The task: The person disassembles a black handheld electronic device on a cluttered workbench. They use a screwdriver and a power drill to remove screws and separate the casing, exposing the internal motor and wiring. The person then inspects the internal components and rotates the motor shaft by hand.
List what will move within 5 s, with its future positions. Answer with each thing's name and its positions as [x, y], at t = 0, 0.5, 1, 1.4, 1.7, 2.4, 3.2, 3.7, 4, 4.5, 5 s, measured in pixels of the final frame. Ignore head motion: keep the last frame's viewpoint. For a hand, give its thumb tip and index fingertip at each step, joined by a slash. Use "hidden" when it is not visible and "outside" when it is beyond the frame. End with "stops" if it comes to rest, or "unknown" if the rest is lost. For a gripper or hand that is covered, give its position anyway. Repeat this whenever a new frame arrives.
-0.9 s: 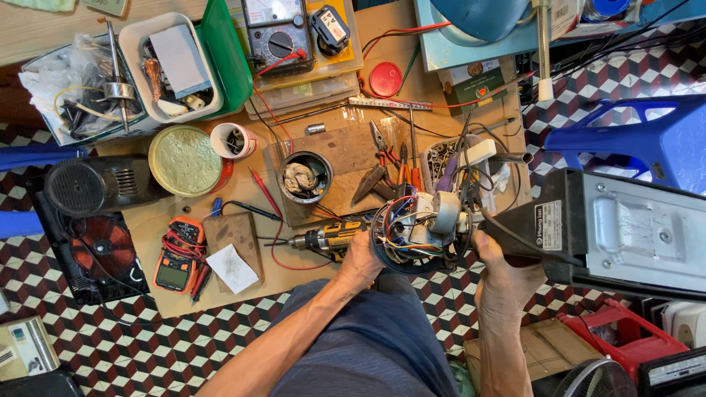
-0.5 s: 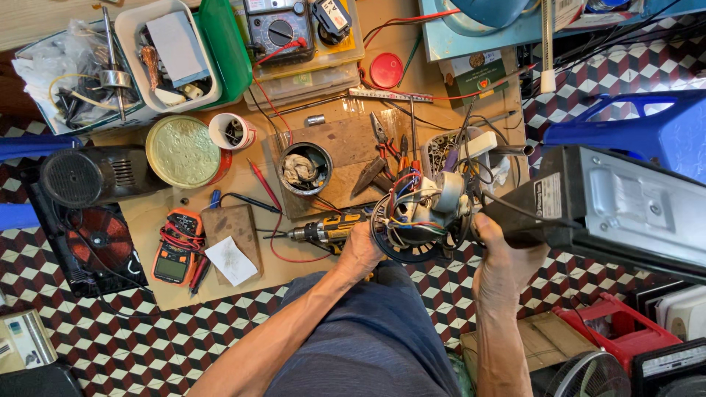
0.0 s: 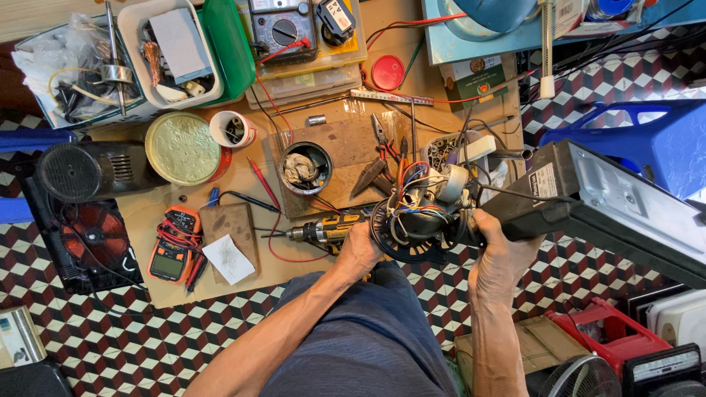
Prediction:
black wall fan body with exposed motor: [529, 201] [531, 202] [538, 222] [527, 233] [523, 246] [514, 274] [524, 276] [526, 265] [527, 265] [530, 266] [530, 260]
left hand: [395, 235]/[393, 240] [394, 235]/[393, 240] [375, 213]/[384, 201] [386, 192]/[407, 202] [389, 199]/[405, 201] [398, 212]/[407, 196] [394, 221]/[403, 184] [399, 216]/[399, 187] [399, 217]/[399, 189] [402, 219]/[398, 191] [407, 217]/[398, 194]
right hand: [479, 215]/[513, 201] [482, 217]/[515, 204] [490, 227]/[518, 215] [476, 236]/[480, 230] [481, 243]/[490, 231] [493, 262]/[535, 231] [532, 252]/[539, 216] [481, 251]/[519, 223] [479, 254]/[506, 229] [482, 256]/[511, 229] [487, 256]/[534, 229]

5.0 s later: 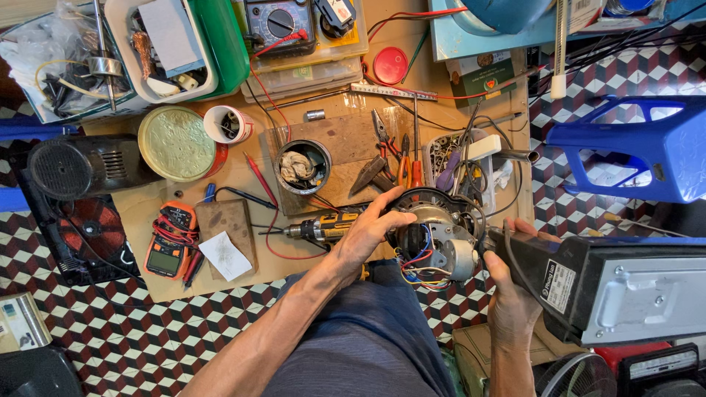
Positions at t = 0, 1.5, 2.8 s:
black wall fan body with exposed motor: [534, 265] [545, 257] [538, 237]
left hand: [409, 216]/[400, 190] [409, 229]/[410, 188] [427, 236]/[410, 199]
right hand: [490, 258]/[539, 232] [501, 250]/[531, 232] [501, 244]/[513, 228]

